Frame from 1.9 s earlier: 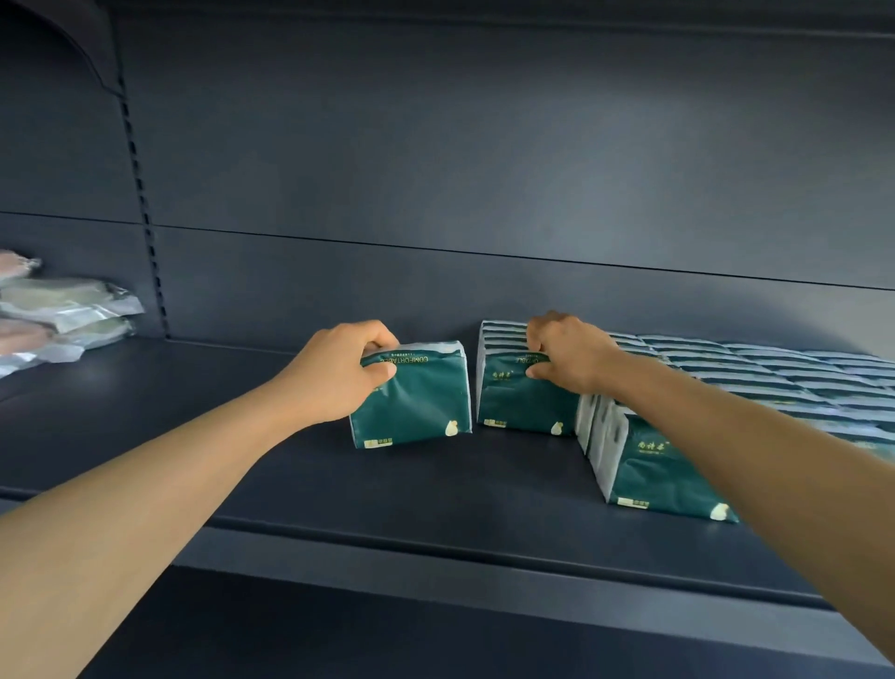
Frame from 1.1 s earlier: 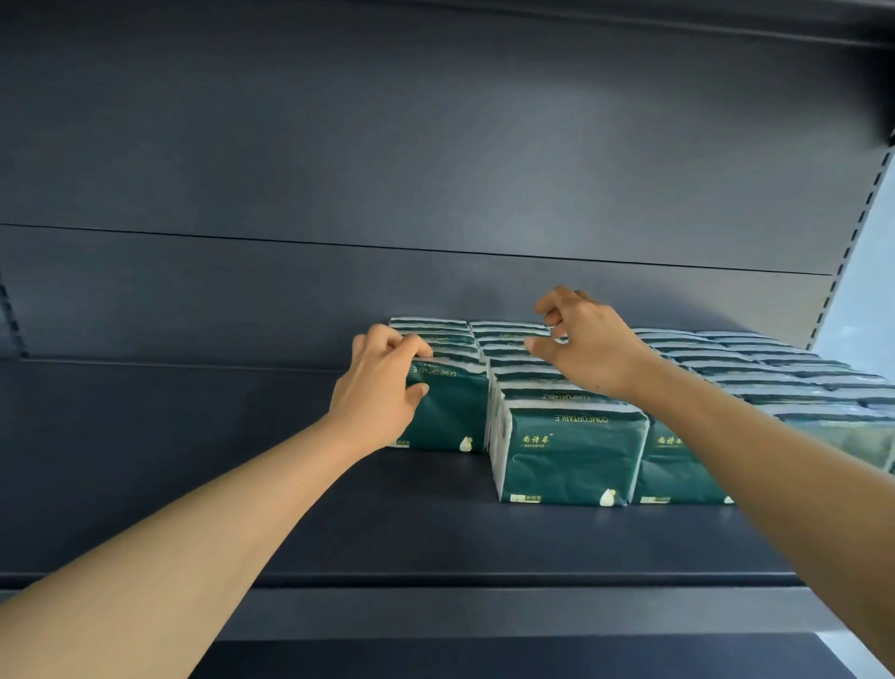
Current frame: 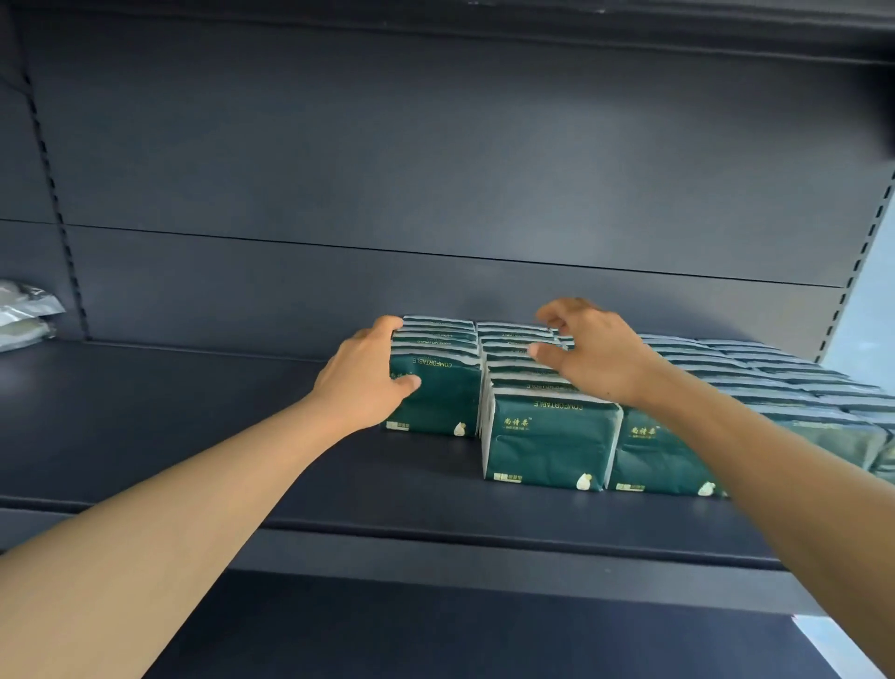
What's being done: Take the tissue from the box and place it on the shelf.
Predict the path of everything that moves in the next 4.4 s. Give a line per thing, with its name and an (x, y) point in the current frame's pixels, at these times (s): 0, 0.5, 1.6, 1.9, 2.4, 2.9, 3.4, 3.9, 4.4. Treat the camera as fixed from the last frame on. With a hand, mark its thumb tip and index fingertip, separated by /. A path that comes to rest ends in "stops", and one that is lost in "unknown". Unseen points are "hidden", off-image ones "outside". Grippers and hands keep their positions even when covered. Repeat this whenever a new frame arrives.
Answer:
green tissue pack: hidden hidden outside outside outside outside outside outside (201, 588)
green tissue pack: hidden hidden outside outside outside outside outside outside (467, 525)
left hand: (418, 375)/(399, 316) (521, 528)/(521, 469) outside outside outside outside outside outside (162, 514)/(189, 521)
right hand: (526, 339)/(534, 309) (663, 591)/(678, 506) outside outside outside outside outside outside (465, 474)/(492, 443)

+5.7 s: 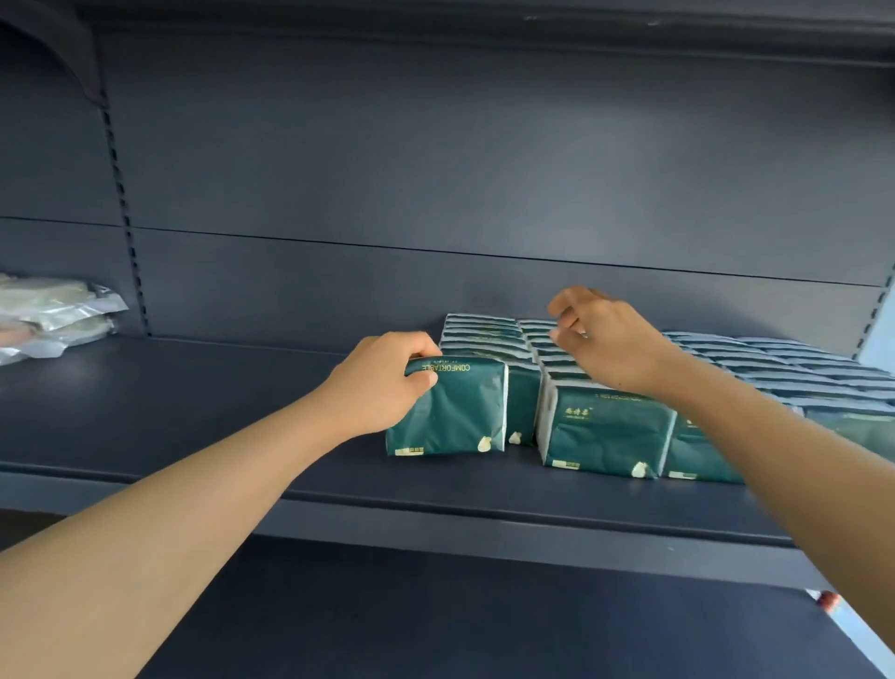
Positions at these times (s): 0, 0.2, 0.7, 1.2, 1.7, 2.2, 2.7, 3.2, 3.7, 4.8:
green tissue pack: (447, 407) (484, 409) (492, 413) (491, 413) (482, 411) stops
left hand: (428, 367)/(442, 364) (467, 372)/(477, 356) (471, 423)/(464, 353) (472, 422)/(459, 344) (496, 404)/(488, 339) outside/(736, 677) outside outside outside outside
right hand: (555, 325)/(548, 307) (567, 350)/(569, 327) (546, 415)/(550, 354) (545, 416)/(552, 347) (593, 406)/(614, 348) outside outside outside outside outside

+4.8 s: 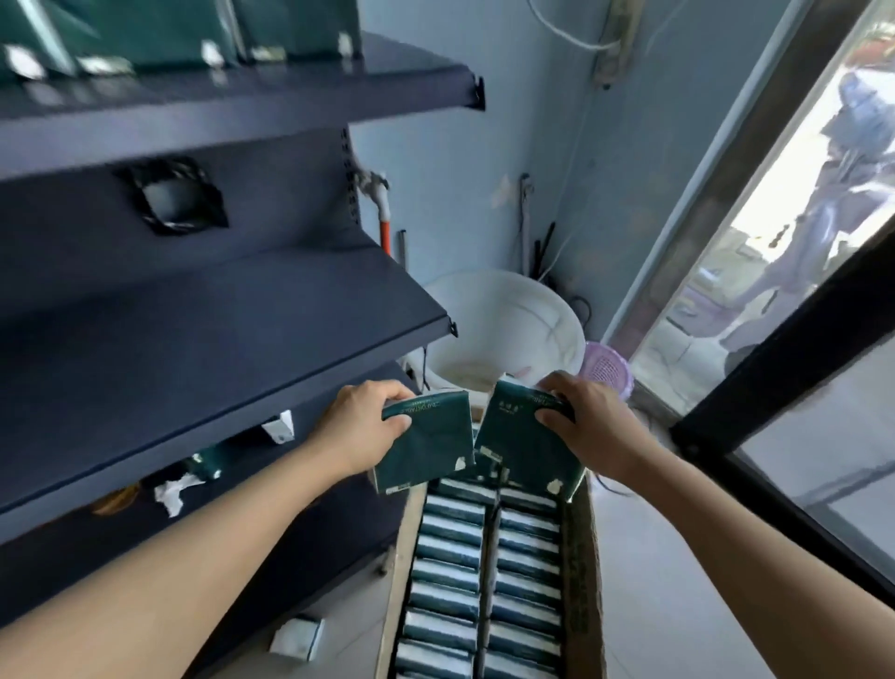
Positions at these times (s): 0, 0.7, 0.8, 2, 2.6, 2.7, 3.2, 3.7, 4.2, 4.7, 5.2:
green tissue pack: (424, 441) outside outside hidden outside outside outside outside outside outside outside
green tissue pack: (530, 437) (46, 442) outside outside outside outside outside hidden hidden hidden hidden
left hand: (405, 416)/(420, 406) outside unknown
right hand: (537, 406)/(537, 384) (4, 338)/outside outside unknown

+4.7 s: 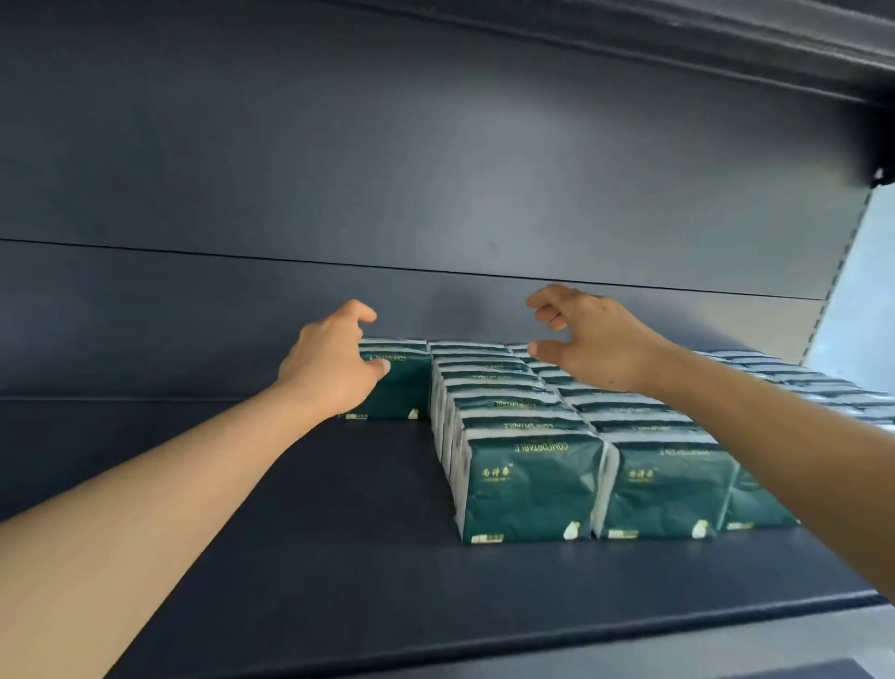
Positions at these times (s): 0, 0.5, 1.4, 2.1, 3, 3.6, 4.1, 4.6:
green tissue pack: hidden hidden outside outside outside outside outside (637, 677)
left hand: (388, 361)/(372, 313) (716, 473)/(702, 411) outside outside outside outside outside outside
right hand: (525, 341)/(524, 295) (807, 485)/(798, 403) outside outside outside outside outside (669, 592)/(657, 526)

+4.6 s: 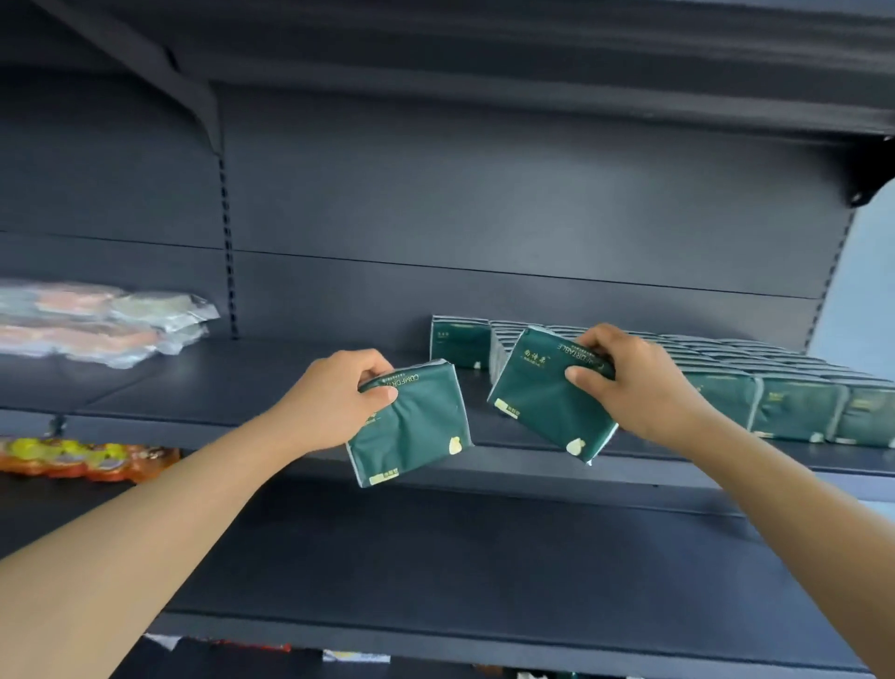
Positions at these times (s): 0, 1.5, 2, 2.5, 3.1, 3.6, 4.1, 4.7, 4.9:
green tissue pack: (410, 423) (412, 342) (466, 354) stops
green tissue pack: (554, 393) (466, 346) hidden hidden hidden hidden hidden hidden hidden
left hand: (393, 388)/(400, 388) (405, 323)/(409, 318) (454, 339)/(455, 319) (442, 348)/(443, 318) (455, 329)/(446, 298) (545, 443)/(547, 411) outside outside outside
right hand: (566, 365)/(569, 350) (477, 311)/(481, 290) (508, 316)/(508, 298) (507, 322)/(508, 302) (528, 315)/(534, 287) (628, 469)/(639, 424) outside outside outside

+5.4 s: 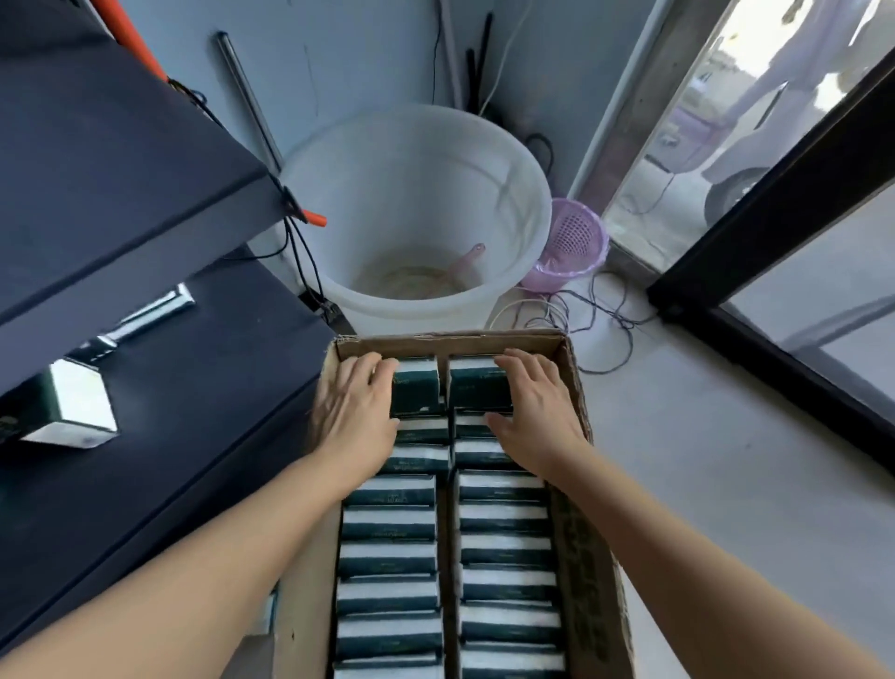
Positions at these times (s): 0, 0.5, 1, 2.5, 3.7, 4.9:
green tissue pack: (406, 385) (407, 396) (357, 453) hidden hidden hidden
green tissue pack: (482, 384) (484, 392) (509, 413) hidden hidden hidden
left hand: (393, 415)/(393, 357) (374, 402)/(394, 379) (322, 431)/(328, 397) unknown
right hand: (486, 406)/(496, 346) (505, 390)/(498, 368) (526, 383)/(522, 330) unknown

